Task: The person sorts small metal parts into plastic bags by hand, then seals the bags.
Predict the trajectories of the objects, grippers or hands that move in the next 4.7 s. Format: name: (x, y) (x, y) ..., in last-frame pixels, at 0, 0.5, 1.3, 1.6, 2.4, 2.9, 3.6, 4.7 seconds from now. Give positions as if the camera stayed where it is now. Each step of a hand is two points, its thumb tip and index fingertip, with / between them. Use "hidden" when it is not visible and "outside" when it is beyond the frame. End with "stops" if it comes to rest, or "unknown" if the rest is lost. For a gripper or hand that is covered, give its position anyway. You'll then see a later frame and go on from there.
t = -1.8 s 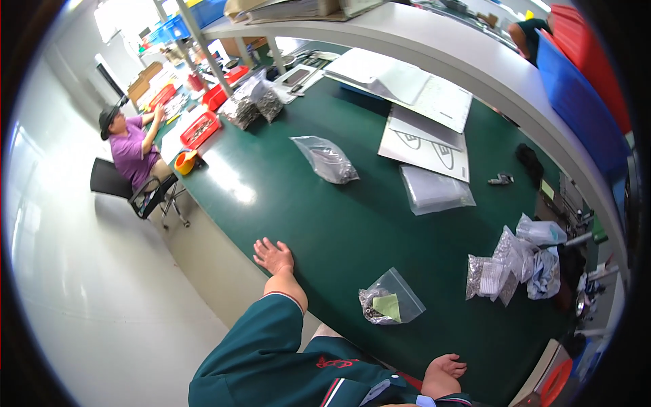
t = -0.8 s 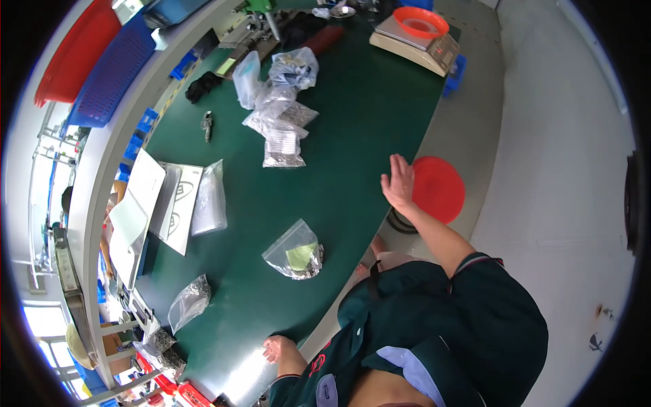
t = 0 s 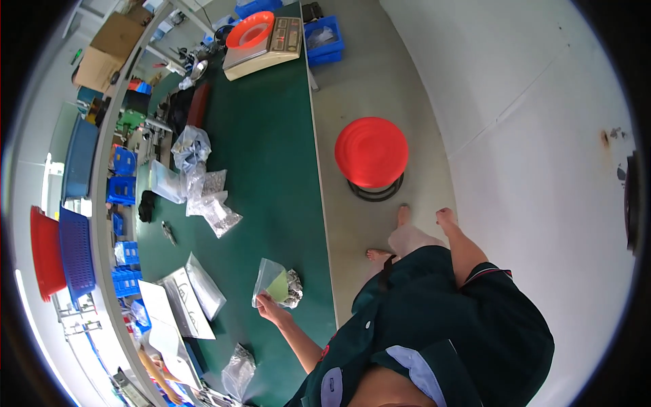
clear zip bag of metal parts with green note: (279, 285) (305, 259) (406, 200) (393, 194) (376, 201) (374, 201) (396, 203) (399, 209)
left hand: (255, 296)/(266, 295) (278, 272)/(290, 272) (402, 208)/(402, 212) (388, 200)/(386, 205) (370, 207)/(369, 214) (359, 209)/(360, 215) (397, 230)/(395, 226) (409, 218)/(406, 219)
right hand: (439, 213)/(439, 214) (442, 198)/(441, 201) (381, 200)/(373, 221) (370, 197)/(361, 211) (357, 202)/(353, 220) (349, 197)/(345, 216) (411, 216)/(410, 220) (417, 197)/(417, 199)

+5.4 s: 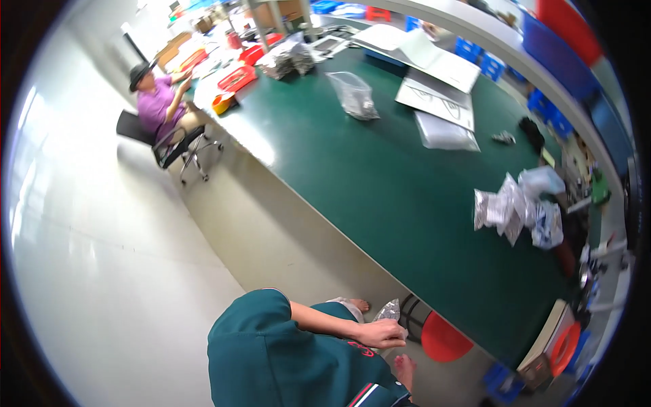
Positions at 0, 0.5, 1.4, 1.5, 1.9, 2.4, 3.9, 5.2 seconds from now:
clear zip bag of metal parts with green note: (388, 316) (362, 310) (346, 294) (348, 289) (361, 284) (386, 264) (426, 249) (429, 250)
left hand: (403, 345)/(393, 343) (386, 318)/(381, 318) (358, 290)/(355, 293) (360, 286)/(356, 291) (361, 263)/(355, 274) (389, 235)/(379, 247) (417, 229)/(421, 232) (427, 224)/(430, 229)
right hand: (403, 355)/(402, 356) (409, 333)/(409, 333) (429, 269)/(433, 269) (430, 270)/(435, 269) (422, 265)/(427, 268) (451, 287)/(458, 286) (441, 310)/(458, 310) (442, 311)/(458, 310)

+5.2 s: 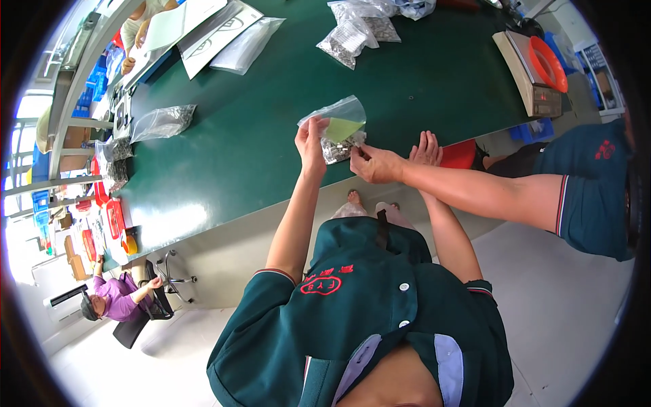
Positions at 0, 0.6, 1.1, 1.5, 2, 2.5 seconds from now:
clear zip bag of metal parts with green note: (339, 130) (336, 132) (341, 130) (345, 134) (399, 165) (447, 196)
left hand: (311, 119)/(320, 117) (309, 123)/(317, 121) (321, 116)/(329, 117) (320, 124)/(332, 128) (395, 144)/(399, 155) (399, 104)/(395, 97)
right hand: (414, 148)/(424, 133) (416, 148)/(425, 133) (418, 148)/(428, 133) (408, 147)/(420, 133) (390, 172)/(401, 139) (446, 201)/(445, 202)

